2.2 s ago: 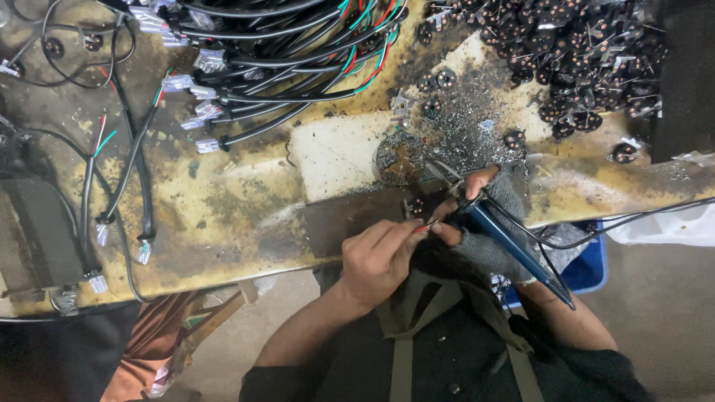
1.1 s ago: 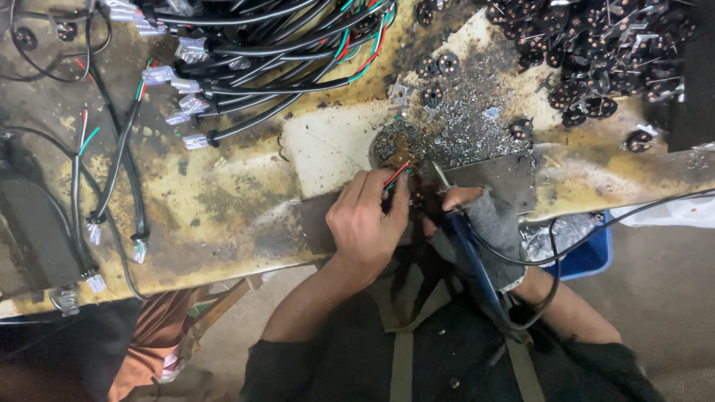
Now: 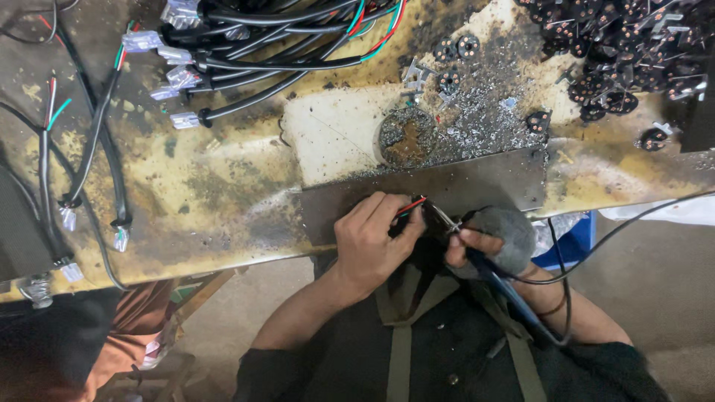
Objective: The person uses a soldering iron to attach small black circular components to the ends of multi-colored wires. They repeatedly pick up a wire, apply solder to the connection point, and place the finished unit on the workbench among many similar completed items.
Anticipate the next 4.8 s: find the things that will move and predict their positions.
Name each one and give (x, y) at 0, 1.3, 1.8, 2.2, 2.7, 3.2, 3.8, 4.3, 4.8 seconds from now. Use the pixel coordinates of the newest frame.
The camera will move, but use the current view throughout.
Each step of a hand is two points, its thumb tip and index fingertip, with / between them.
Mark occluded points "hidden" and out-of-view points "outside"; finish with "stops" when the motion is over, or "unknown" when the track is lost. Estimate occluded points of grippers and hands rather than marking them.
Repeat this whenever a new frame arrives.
blue-handled soldering iron: (494, 277) (506, 279) (515, 263) (497, 233) (489, 230) (486, 226) (491, 231) (471, 239) (459, 242)
short black cable with colored wires: (393, 222) (393, 219) (392, 220) (403, 214) (400, 214) (386, 221) (364, 196) (371, 219) (385, 233)
small black circular component: (423, 203) (423, 203) (423, 203) (423, 203) (423, 203) (423, 203) (408, 183) (416, 201) (417, 203)
left hand: (418, 211)/(408, 205) (420, 207)/(408, 202) (419, 205)/(406, 201) (425, 209)/(414, 201) (422, 210)/(412, 200) (416, 208)/(412, 199) (384, 170)/(375, 180) (391, 196)/(386, 203) (419, 218)/(417, 217)
right hand: (471, 226)/(478, 219) (474, 227)/(484, 237) (471, 225)/(473, 233) (444, 205)/(466, 196) (430, 212)/(466, 185) (423, 200)/(441, 198) (423, 211)/(447, 200) (418, 215)/(451, 203) (421, 224)/(437, 200)

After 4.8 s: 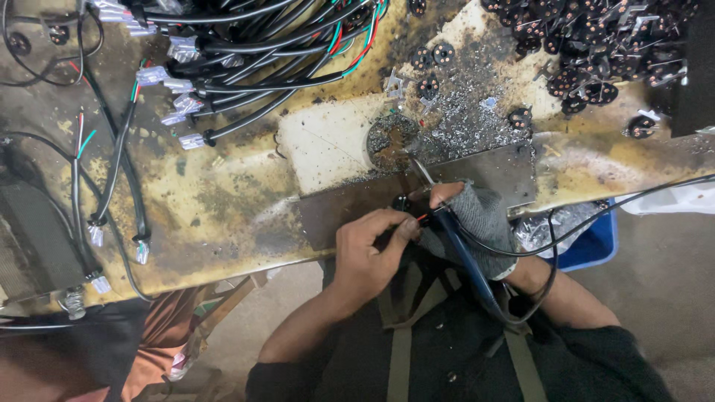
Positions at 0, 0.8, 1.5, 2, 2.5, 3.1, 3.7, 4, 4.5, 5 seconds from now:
blue-handled soldering iron: (458, 242) (478, 250) (504, 276) (527, 276) (519, 278) (510, 271) (482, 258) (558, 148) (527, 196) (514, 184)
short black cable with colored wires: (384, 237) (388, 230) (398, 232) (400, 235) (397, 236) (393, 232) (395, 231) (398, 223) (402, 223) (404, 221)
left hand: (416, 221)/(416, 220) (407, 215)/(394, 218) (414, 214)/(403, 221) (413, 219)/(400, 218) (411, 219)/(398, 222) (408, 215)/(395, 218) (410, 214)/(397, 217) (411, 207)/(398, 211) (413, 207)/(401, 211) (415, 205)/(404, 205)
right hand: (421, 226)/(434, 202) (438, 222)/(464, 196) (456, 239)/(466, 236) (466, 236)/(480, 244) (462, 243)/(474, 252) (462, 237)/(469, 241) (449, 235)/(471, 222) (524, 103)/(538, 99) (485, 151)/(507, 141) (492, 172)/(505, 126)

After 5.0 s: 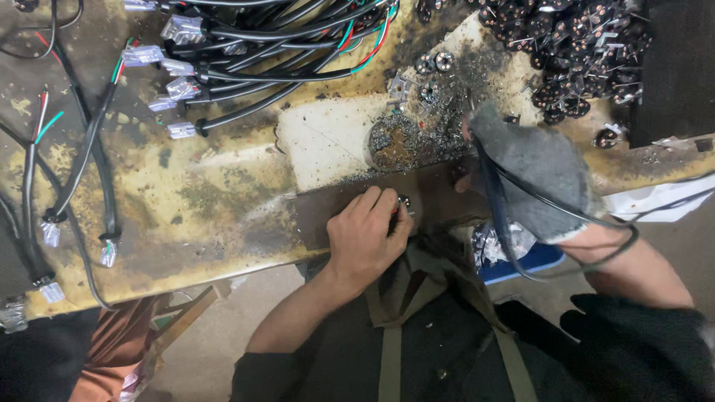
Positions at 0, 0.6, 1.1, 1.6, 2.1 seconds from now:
blue-handled soldering iron: (492, 190) (487, 230) (487, 227) (480, 222) (467, 237)
short black cable with colored wires: (392, 223) (404, 223) (405, 223) (315, 160) hidden
small black circular component: (403, 202) (416, 202) (398, 172) (373, 131) hidden
small black circular component: (459, 175) (440, 200) (434, 196) (421, 188) (407, 191)
short black cable with clear plug: (89, 143) (89, 143) (89, 143) (89, 143) (112, 167)
left hand: (403, 208)/(392, 207) (417, 207)/(406, 206) (414, 211)/(404, 206) (324, 166)/(314, 144) (105, 187)/(84, 183)
right hand: (472, 179)/(485, 136) (432, 212)/(463, 184) (429, 202)/(464, 183) (433, 188)/(461, 178) (452, 193)/(441, 205)

